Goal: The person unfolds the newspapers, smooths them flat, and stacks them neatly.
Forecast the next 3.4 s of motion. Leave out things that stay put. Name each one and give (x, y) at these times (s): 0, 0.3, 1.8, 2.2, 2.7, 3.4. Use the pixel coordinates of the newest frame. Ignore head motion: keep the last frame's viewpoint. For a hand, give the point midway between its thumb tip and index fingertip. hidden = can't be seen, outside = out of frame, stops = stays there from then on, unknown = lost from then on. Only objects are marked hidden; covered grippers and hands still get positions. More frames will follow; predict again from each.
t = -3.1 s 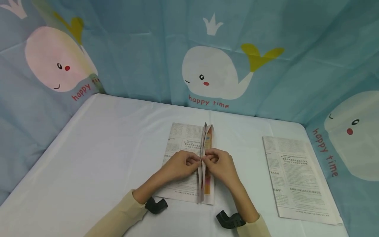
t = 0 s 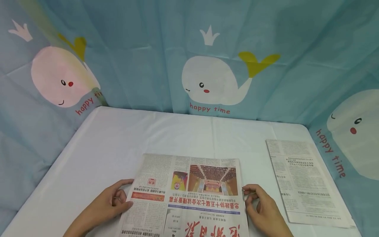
newspaper: (185, 199) (185, 199) (185, 209) (189, 210) (191, 204) (193, 185)
left hand: (128, 193) (128, 193) (123, 202) (125, 195) (133, 193) (131, 165)
right hand: (241, 198) (239, 198) (235, 201) (240, 201) (243, 205) (250, 185)

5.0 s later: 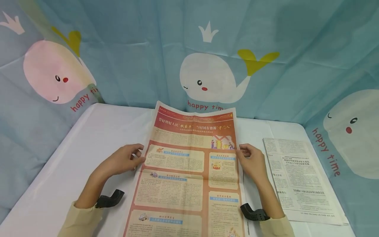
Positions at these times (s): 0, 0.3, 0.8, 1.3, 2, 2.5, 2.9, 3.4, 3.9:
left hand: (141, 156) (142, 160) (138, 169) (140, 166) (143, 169) (143, 172) (141, 180) (150, 172) (152, 174)
right hand: (235, 149) (234, 150) (235, 151) (220, 156) (175, 169) (156, 172) (154, 176) (155, 173) (154, 172)

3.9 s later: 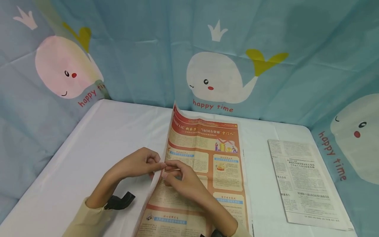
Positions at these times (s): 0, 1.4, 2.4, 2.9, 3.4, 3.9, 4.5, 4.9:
newspaper: (200, 176) (199, 176) (170, 174) (174, 173) (177, 171) (189, 172) (186, 173) (185, 172)
left hand: (156, 171) (159, 170) (123, 165) (107, 168) (85, 162) (82, 162) (72, 161) (73, 165)
right hand: (158, 169) (164, 171) (193, 162) (228, 158) (252, 157) (279, 163) (292, 170) (289, 173)

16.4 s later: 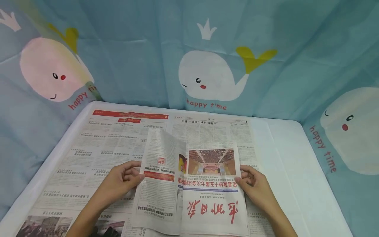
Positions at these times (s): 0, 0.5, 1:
right hand: (232, 173) (249, 175) (248, 179)

